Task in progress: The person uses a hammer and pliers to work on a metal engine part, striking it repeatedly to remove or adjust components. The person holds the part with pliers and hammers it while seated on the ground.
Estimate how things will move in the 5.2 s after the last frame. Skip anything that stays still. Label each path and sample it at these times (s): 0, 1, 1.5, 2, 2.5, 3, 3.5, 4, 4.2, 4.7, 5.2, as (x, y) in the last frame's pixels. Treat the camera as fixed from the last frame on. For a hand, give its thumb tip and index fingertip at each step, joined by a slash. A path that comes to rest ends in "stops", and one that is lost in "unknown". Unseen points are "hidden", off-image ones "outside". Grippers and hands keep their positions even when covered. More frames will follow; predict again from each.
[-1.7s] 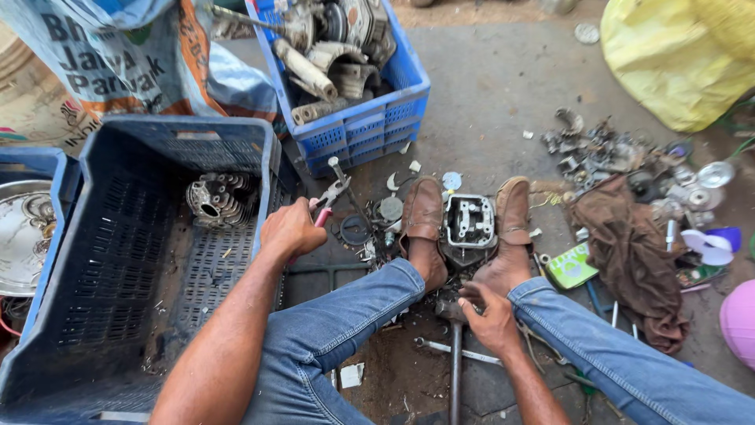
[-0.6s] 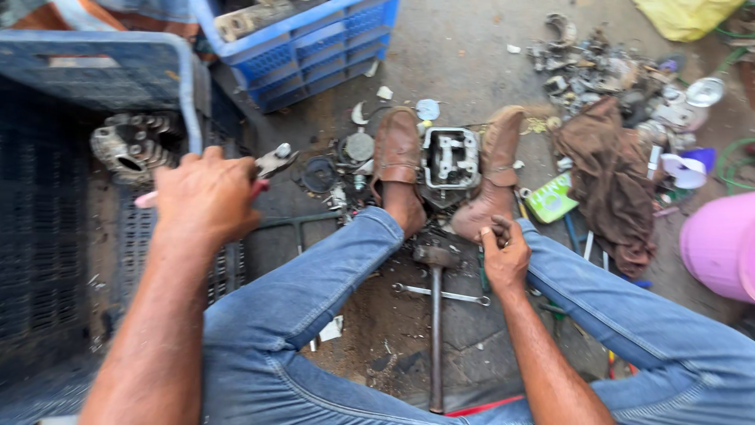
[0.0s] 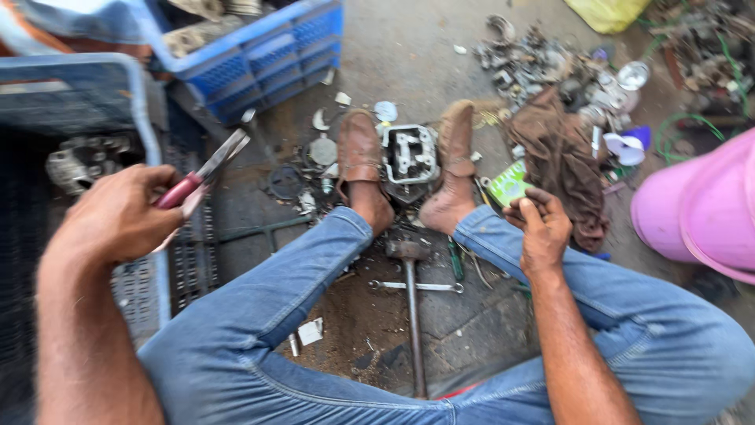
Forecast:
red-handled pliers: (198, 177) (166, 124) (303, 170) (364, 194) (364, 190) (370, 197) (365, 195) (379, 165) (379, 169) stops
long threaded steel stud: hidden hidden (387, 152) (402, 174) (406, 175) (409, 180) (403, 183) (411, 151) (411, 155) (411, 155) (416, 160)
left hand: (194, 203)/(181, 198) (211, 159)/(200, 123) (292, 216)/(297, 176) (337, 230)/(343, 205) (333, 223)/(345, 194) (359, 210)/(339, 198) (354, 209)/(336, 191) (374, 176)/(350, 164) (373, 177)/(350, 166) (361, 179)/(351, 162) (361, 179)/(356, 164)
right hand: (525, 201)/(528, 191) (314, 185)/(318, 186) (384, 163)/(375, 161) (403, 189)/(392, 188) (410, 189)/(395, 193) (410, 186)/(397, 194) (412, 195)/(410, 188) (395, 263)/(415, 268) (385, 291)/(414, 294) (389, 299)/(413, 301) (394, 283)/(398, 285)

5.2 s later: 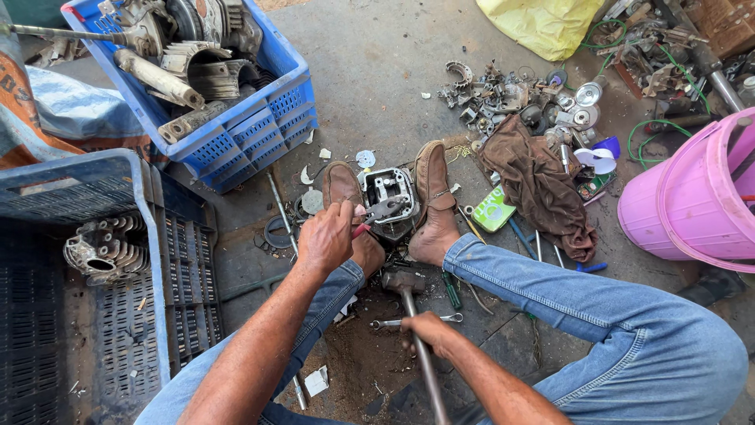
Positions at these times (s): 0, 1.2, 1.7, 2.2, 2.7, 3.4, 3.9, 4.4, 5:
red-handled pliers: (369, 217) (369, 220) (374, 219) (374, 220) (375, 220) (374, 214) (358, 195) (367, 205) (352, 188)
metal-handled hammer: (415, 327) (442, 260) (441, 253) (481, 242) (444, 266) (461, 270) (468, 266) (425, 299) (414, 317)
long threaded steel stud: (398, 204) hidden hidden hidden hidden (400, 205) (382, 174) (391, 188) (375, 161)
left hand: (350, 229)/(343, 216) (368, 218)/(351, 209) (373, 220)/(352, 207) (354, 213)/(345, 192) (376, 225)/(355, 210) (367, 216)/(353, 204) (354, 211)/(335, 201) (359, 218)/(342, 206) (355, 207)/(332, 196)
right hand: (400, 324)/(405, 326) (436, 249)/(440, 258) (437, 245)/(440, 247) (481, 230)/(475, 244) (442, 256)/(447, 251) (459, 260)/(458, 263) (465, 255)/(461, 267) (423, 309)/(439, 307) (399, 217)/(404, 207)

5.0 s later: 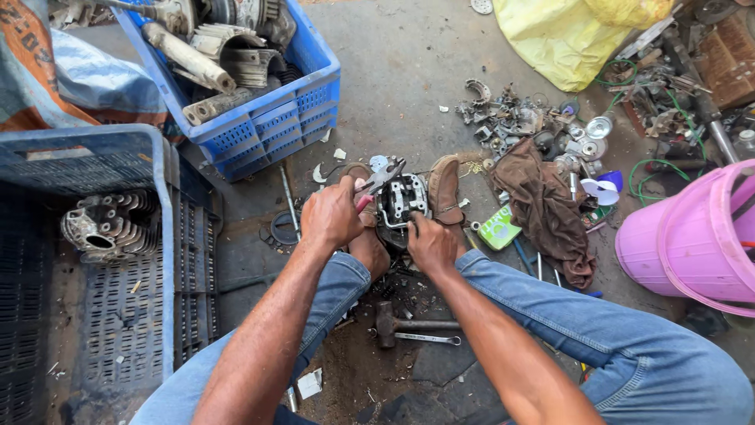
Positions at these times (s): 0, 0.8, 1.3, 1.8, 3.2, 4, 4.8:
red-handled pliers: (369, 189) (376, 189) (376, 193) (377, 193) (373, 201) (381, 213) (388, 219)
metal-handled hammer: (413, 325) (413, 325) (413, 325) (413, 325) (413, 325) (413, 325) (422, 337)
long threaded steel stud: (396, 165) (405, 164) (404, 167) (405, 168) (401, 180) (409, 199) (416, 209)
left hand: (370, 208)/(348, 195) (376, 204)/(354, 193) (376, 205)/(352, 195) (373, 210)/(352, 196) (364, 221)/(349, 202) (364, 224)/(356, 207) (373, 230)/(362, 213)
right hand: (409, 223)/(414, 214) (403, 214)/(413, 207) (402, 221)/(410, 222) (407, 218)/(412, 215) (410, 231)/(411, 221) (404, 258)/(405, 254) (425, 346)/(423, 329)

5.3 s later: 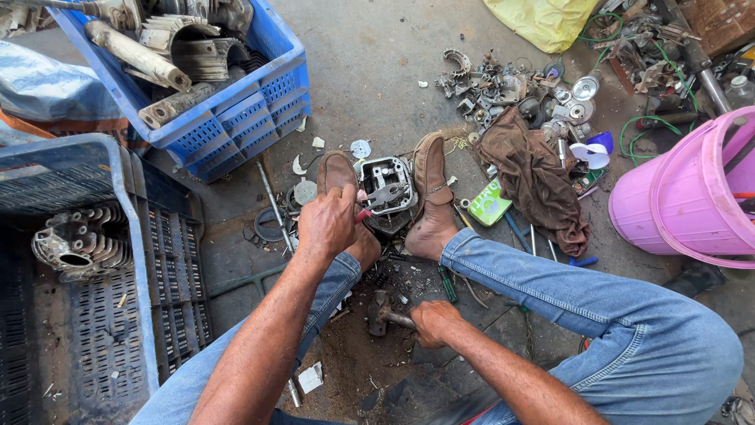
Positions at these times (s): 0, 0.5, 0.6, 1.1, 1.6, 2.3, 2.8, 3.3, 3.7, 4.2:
metal-handled hammer: (418, 326) (421, 335) (418, 337) (465, 309) (450, 258) (461, 261) (466, 266) (461, 264) (462, 263) (454, 260)
left hand: (354, 217)/(343, 200) (354, 213)/(347, 204) (356, 210)/(350, 204) (358, 209)/(349, 205) (369, 216)/(352, 201) (362, 208)/(349, 192) (367, 204)/(353, 192) (368, 212)/(353, 194) (369, 209)/(353, 193) (371, 215)/(355, 196)
right hand: (423, 334)/(424, 323) (411, 345)/(412, 333) (404, 346)/(409, 343) (451, 333)/(461, 319) (448, 255)/(446, 259) (459, 257)/(452, 270) (465, 259)/(460, 275) (463, 260)/(454, 274) (462, 259)/(453, 273) (452, 260)/(450, 271)

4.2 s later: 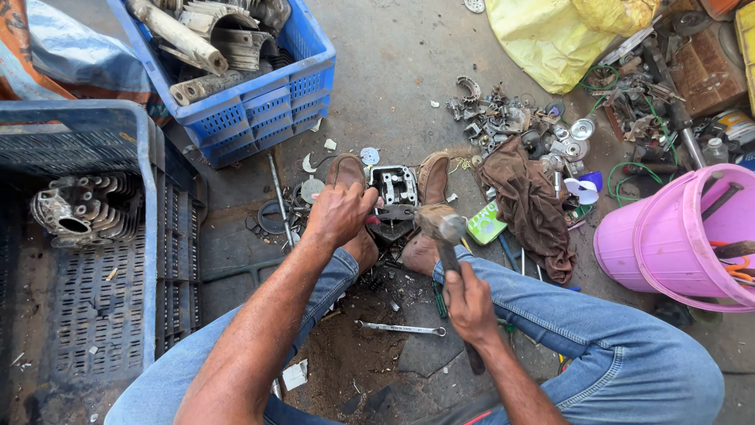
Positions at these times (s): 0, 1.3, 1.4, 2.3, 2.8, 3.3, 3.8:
metal-handled hammer: (453, 272) (470, 260) (471, 262) (465, 266) (452, 271) (526, 286) (475, 255)
left hand: (376, 220)/(362, 200) (371, 210)/(361, 195) (371, 216)/(361, 198) (373, 217)/(362, 198) (372, 215)/(364, 201) (375, 218)/(363, 203) (367, 204)/(361, 196)
right hand: (451, 271)/(446, 283) (468, 270)/(458, 282) (468, 271)/(459, 281) (462, 271)/(455, 283) (453, 273)/(449, 284) (479, 313)/(476, 295) (475, 273)/(467, 282)

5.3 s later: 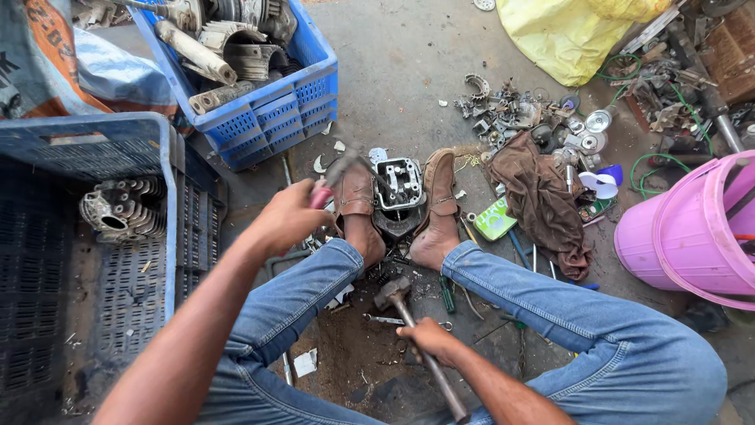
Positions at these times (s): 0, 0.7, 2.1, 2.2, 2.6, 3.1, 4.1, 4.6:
red-handled pliers: (327, 184) (252, 187) (251, 182) stops
aluminium engine cylinder head: (399, 184) (399, 184) (396, 203) (398, 204) (400, 200) (402, 198) (404, 197) (412, 208)
left hand: (333, 212)/(317, 204) (278, 187)/(286, 188) (284, 189)/(288, 195) (283, 190)/(289, 197) (284, 189)/(290, 198) (287, 185)/(292, 197) stops
right hand: (397, 330)/(412, 338) (411, 231)/(424, 202) (416, 203)/(421, 195) (418, 206)/(425, 196) (435, 178)/(442, 180) (401, 212)/(436, 202) (407, 208)/(444, 200) (433, 221)/(443, 209)

